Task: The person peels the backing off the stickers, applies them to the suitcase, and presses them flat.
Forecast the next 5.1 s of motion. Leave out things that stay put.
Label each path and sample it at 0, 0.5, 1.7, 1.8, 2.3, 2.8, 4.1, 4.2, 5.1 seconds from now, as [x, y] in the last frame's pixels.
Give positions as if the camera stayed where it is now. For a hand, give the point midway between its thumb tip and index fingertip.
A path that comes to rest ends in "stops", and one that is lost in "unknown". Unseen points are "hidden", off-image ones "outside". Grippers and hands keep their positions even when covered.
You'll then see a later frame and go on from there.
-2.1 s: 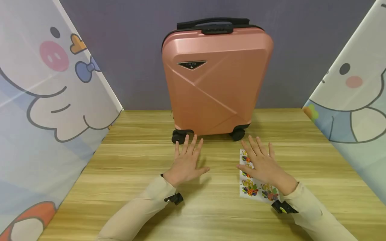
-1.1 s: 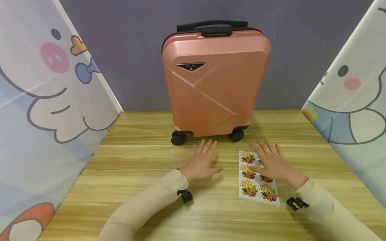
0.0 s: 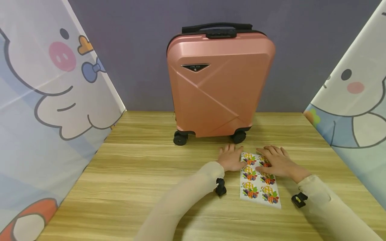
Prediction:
white sticker backing sheet: [259, 177] [257, 176] [248, 166] [245, 166] [244, 163] [247, 159] [242, 159] [243, 161] [246, 164]
round colorful fruit sticker: [249, 159] [246, 158] [237, 148] [235, 147] [237, 145] [238, 143] [235, 143] [235, 144] [239, 147]
round colorful fruit sticker: [265, 161] [262, 160] hidden hidden hidden hidden hidden hidden [252, 148]
left hand: [248, 157] [246, 159] [235, 147] [234, 145] [233, 137] [232, 138] [227, 138] [227, 139] [226, 144]
right hand: [259, 161] [258, 160] [239, 144] [238, 143] [238, 140] [240, 141] [240, 138] [239, 139] [241, 142]

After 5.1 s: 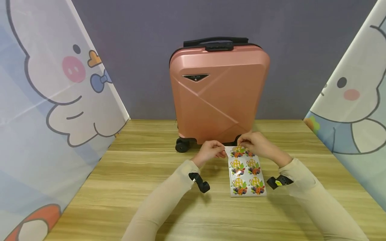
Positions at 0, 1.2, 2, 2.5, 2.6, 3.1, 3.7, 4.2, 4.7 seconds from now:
white sticker backing sheet: [245, 169] [241, 175] stops
round colorful fruit sticker: [238, 151] [238, 149] [237, 144] [235, 142] [234, 140] [232, 131] [230, 122] [231, 110] [232, 101]
round colorful fruit sticker: [251, 153] [241, 159] stops
left hand: [226, 150] [220, 158] [228, 146] [228, 144] [228, 142] [225, 133] [222, 122] [222, 113] [222, 103]
right hand: [241, 147] [242, 143] [241, 137] [238, 134] [238, 133] [240, 124] [237, 111] [238, 100] [240, 90]

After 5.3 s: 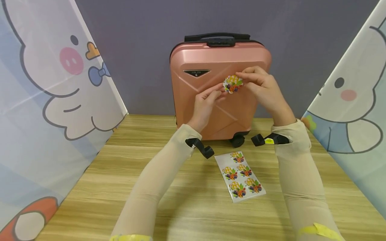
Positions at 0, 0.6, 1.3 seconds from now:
round colorful fruit sticker: [233, 84] [234, 78] [233, 74]
left hand: [223, 86] [224, 80] [224, 77]

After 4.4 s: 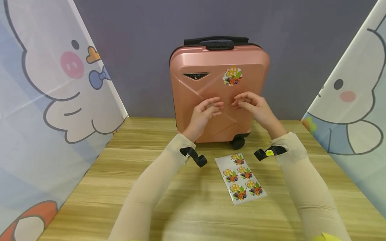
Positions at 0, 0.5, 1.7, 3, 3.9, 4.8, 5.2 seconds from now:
white sticker backing sheet: [238, 175] [238, 175] [238, 175] [231, 172] [235, 170] [237, 171] [238, 168]
round colorful fruit sticker: [237, 159] [237, 159] [237, 159] [236, 155] [237, 152] stops
left hand: [219, 100] [225, 125] [229, 157] [227, 151] stops
right hand: [238, 100] [243, 118] [242, 153] [237, 152] [239, 151] [241, 148] [242, 148]

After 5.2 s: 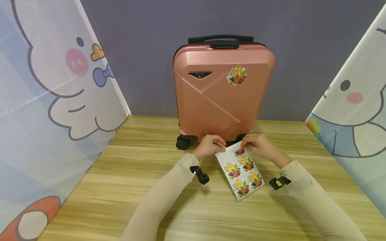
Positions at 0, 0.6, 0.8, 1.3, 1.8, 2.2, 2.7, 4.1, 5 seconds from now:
round colorful fruit sticker: [241, 150] [243, 146] [242, 146] [240, 146] [239, 145] [239, 142] [237, 141] [243, 119] [251, 104]
left hand: [227, 149] [224, 150] [224, 151] [224, 154] [230, 150] [232, 146] [232, 145] [238, 123] [243, 108]
right hand: [245, 148] [248, 144] [247, 144] [246, 142] [246, 141] [245, 138] [244, 136] [254, 111] [264, 95]

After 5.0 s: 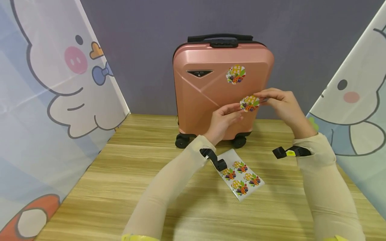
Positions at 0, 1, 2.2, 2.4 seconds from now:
round colorful fruit sticker: [250, 103] [255, 91] [257, 78] [257, 77]
left hand: [243, 107] [248, 96] [254, 85] [253, 83]
right hand: [263, 94] [267, 82] [271, 70] [270, 70]

